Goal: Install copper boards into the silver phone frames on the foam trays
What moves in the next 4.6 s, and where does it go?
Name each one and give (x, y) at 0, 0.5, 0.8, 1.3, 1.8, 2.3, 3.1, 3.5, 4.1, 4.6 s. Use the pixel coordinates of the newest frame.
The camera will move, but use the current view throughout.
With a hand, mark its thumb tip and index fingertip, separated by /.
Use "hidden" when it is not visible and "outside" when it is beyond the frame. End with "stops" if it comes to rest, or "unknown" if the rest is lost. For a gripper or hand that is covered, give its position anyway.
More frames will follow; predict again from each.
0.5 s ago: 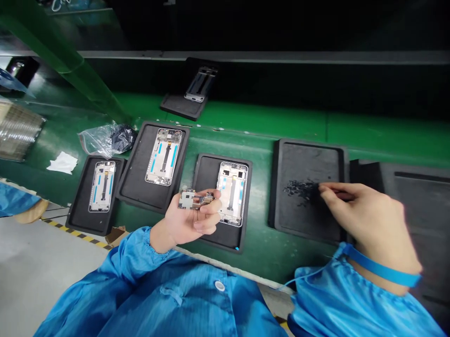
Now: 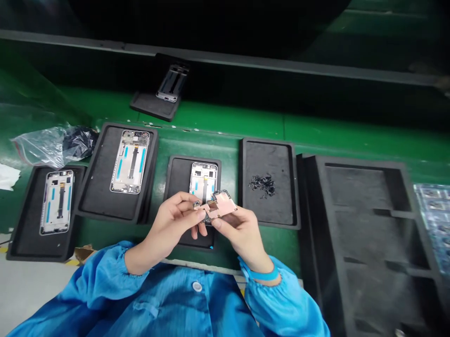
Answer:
copper circuit board: (217, 206) (231, 189) (248, 175) (216, 164) (204, 171) (205, 170) (206, 169) (205, 171) (143, 128) (132, 138)
foam tray with blue sticker: (191, 200) (191, 200) (191, 200) (191, 200) (191, 200) (191, 200) (191, 200) (193, 202) (121, 176) (121, 177)
silver phone frame: (202, 189) (202, 189) (202, 189) (202, 189) (202, 189) (202, 189) (202, 189) (203, 193) (136, 162) (132, 162)
left hand: (207, 209)/(198, 206) (225, 196)/(214, 182) (215, 183)/(214, 172) (209, 192)/(214, 190) (207, 203)/(216, 199) (206, 200)/(216, 197) (194, 192)/(191, 168) (174, 202)/(165, 185) (87, 174)/(89, 160) (89, 170)/(94, 163)
right hand: (209, 219)/(206, 210) (227, 204)/(217, 190) (237, 188)/(232, 178) (220, 175)/(219, 161) (209, 179)/(207, 168) (210, 179)/(211, 172) (222, 179)/(216, 172) (217, 181)/(220, 170) (225, 183)/(230, 162) (235, 172)/(235, 161)

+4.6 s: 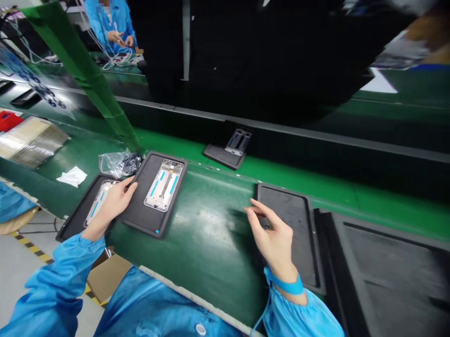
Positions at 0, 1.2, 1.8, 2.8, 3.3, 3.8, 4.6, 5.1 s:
black foam tray: (229, 146) (233, 188) (208, 245) stops
silver phone frame: (238, 142) (249, 183) (222, 235) stops
left hand: (137, 183)/(138, 179) (206, 196)/(203, 179) (185, 254)/(184, 230) (103, 189)/(105, 189) (129, 174)/(129, 174) unknown
right hand: (248, 210)/(249, 201) (285, 223)/(282, 224) (259, 218)/(265, 219) (253, 212)/(260, 210) (275, 214)/(278, 211) outside outside outside

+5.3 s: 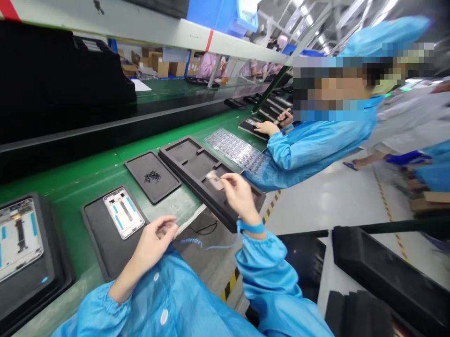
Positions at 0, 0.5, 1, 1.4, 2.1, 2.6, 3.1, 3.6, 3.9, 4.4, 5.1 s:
copper circuit board: (16, 212) (16, 212) (16, 212) (16, 212) (16, 212) (16, 212) (16, 212) (16, 212) (16, 212) (16, 215) outside
copper circuit board: (215, 180) (98, 190) (79, 193) (74, 191) (77, 193) (85, 195) (88, 195) (33, 227) outside outside outside
foam tray with blue sticker: (21, 253) (21, 253) (21, 253) (21, 253) (21, 253) (21, 253) (21, 253) (21, 253) (21, 253) (6, 264) outside
silver phone frame: (17, 238) (17, 238) (17, 238) (17, 238) (17, 238) (17, 238) (17, 238) (17, 238) (17, 238) (17, 238) outside
stack of foam trays: (34, 262) (34, 262) (34, 262) (34, 262) (34, 262) (34, 262) (34, 262) (34, 262) (34, 262) (27, 269) (9, 270)
left hand: (176, 226)/(174, 220) (108, 195)/(103, 198) (103, 198)/(101, 203) (101, 194)/(101, 201) (104, 197)/(100, 202) (108, 201)/(104, 202) (111, 202)/(111, 199) (74, 230)/(75, 224) outside outside outside
right hand: (219, 182)/(216, 181) (110, 181)/(116, 183) (105, 197)/(105, 197) (105, 200)/(104, 199) (111, 200)/(103, 197) (112, 202)/(106, 201) (113, 199)/(110, 197) (95, 216)/(86, 212) (54, 236)/(60, 229) (24, 277)/(50, 236) (9, 289)/(39, 244)

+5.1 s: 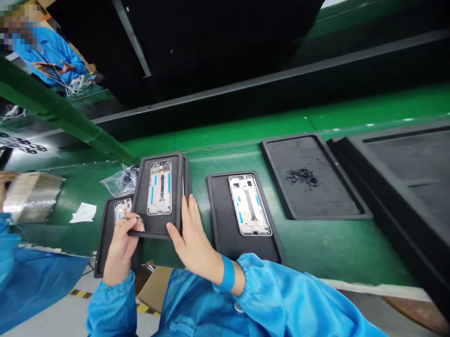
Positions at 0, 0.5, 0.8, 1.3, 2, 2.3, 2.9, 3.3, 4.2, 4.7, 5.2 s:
copper circuit board: (161, 168) (133, 169) (160, 167) (140, 171) (163, 171) (172, 157) (217, 94) (223, 92) hidden hidden hidden
copper circuit board: (135, 223) (102, 248) (136, 224) (113, 244) (143, 227) (152, 213) (208, 124) (213, 119) (223, 199) (225, 199) (226, 200)
foam tray with blue sticker: (157, 195) (134, 204) (160, 194) (142, 202) (162, 199) (171, 186) (220, 111) (226, 109) (262, 110) stops
silver phone frame: (160, 187) (135, 196) (162, 187) (142, 196) (164, 191) (173, 177) (221, 103) (227, 100) (255, 117) stops
stack of foam trays: (164, 199) (141, 206) (166, 199) (149, 206) (167, 204) (175, 193) (222, 131) (228, 130) (263, 128) stops
left hand: (138, 217)/(133, 219) (105, 242)/(102, 245) (140, 220)/(135, 225) (119, 238)/(114, 242) (151, 224)/(146, 225) (160, 208)/(156, 209) (209, 112)/(207, 113) (215, 110)/(214, 115) (236, 197)/(236, 195) (233, 197)/(236, 192) (234, 198)/(239, 192)
right hand: (169, 223)/(182, 197) (151, 250)/(169, 205) (173, 226)/(186, 195) (157, 242)/(174, 202) (177, 224)/(193, 199) (186, 204)/(201, 187) (231, 112)/(230, 109) (243, 103)/(243, 104) (238, 196)/(235, 193) (238, 198)/(235, 193) (239, 200)/(235, 191)

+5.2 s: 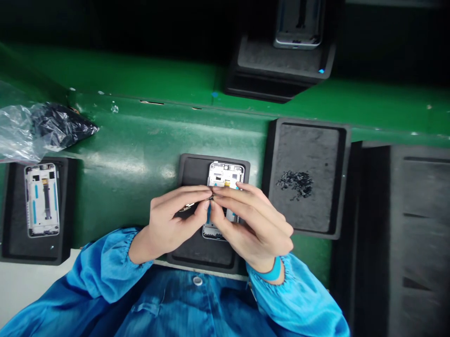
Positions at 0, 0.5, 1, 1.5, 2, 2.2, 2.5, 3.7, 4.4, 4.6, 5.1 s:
copper circuit board: (194, 204) (192, 210) (194, 209) (191, 203) (190, 200) (190, 206) (199, 206) (316, 202) (236, 173) (228, 174) (227, 174)
left hand: (206, 200)/(216, 197) (207, 204)/(216, 201) (207, 204)/(213, 204) (207, 199)/(210, 198) (205, 195)/(202, 200) (204, 197)/(204, 201) (210, 195)/(208, 201) (229, 183)/(232, 181) (241, 231)/(256, 226) (233, 231)/(240, 233) (234, 225)/(239, 227)
right hand: (212, 204)/(211, 198) (212, 204)/(214, 203) (211, 206)/(213, 205) (211, 197)/(213, 197) (207, 200)/(206, 196) (201, 220)/(203, 203) (211, 226)/(216, 206) (294, 217)/(307, 205) (242, 186)/(238, 178) (236, 186)/(228, 181) (235, 184)/(229, 178)

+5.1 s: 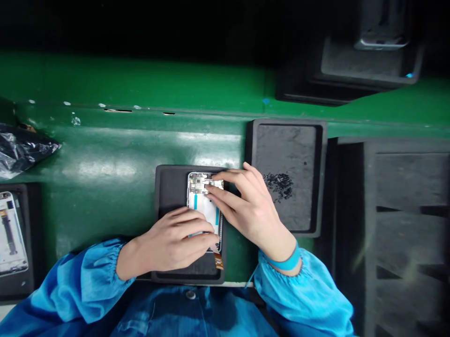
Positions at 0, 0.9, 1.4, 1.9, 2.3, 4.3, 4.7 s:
black foam tray: (190, 224) (190, 224) (190, 224) (190, 224) (191, 227) (145, 63) (145, 63)
silver phone frame: (205, 213) (205, 213) (205, 213) (205, 213) (202, 210) (160, 42) (160, 42)
black foam tray: (14, 243) (14, 243) (14, 243) (14, 243) (14, 243) (25, 240) (132, 231)
silver phone frame: (10, 233) (10, 233) (10, 233) (10, 233) (10, 233) (28, 227) (139, 217)
left hand: (212, 241)/(218, 241) (210, 239)/(218, 241) (207, 239)/(219, 239) (184, 205)/(178, 175) (157, 219)/(149, 225) (4, 236)/outside (121, 222)/(93, 194)
right hand: (213, 194)/(206, 188) (211, 193)/(207, 187) (210, 190)/(214, 186) (224, 194)/(217, 188) (218, 214)/(210, 210) (293, 160)/(291, 158) (249, 186)/(251, 179)

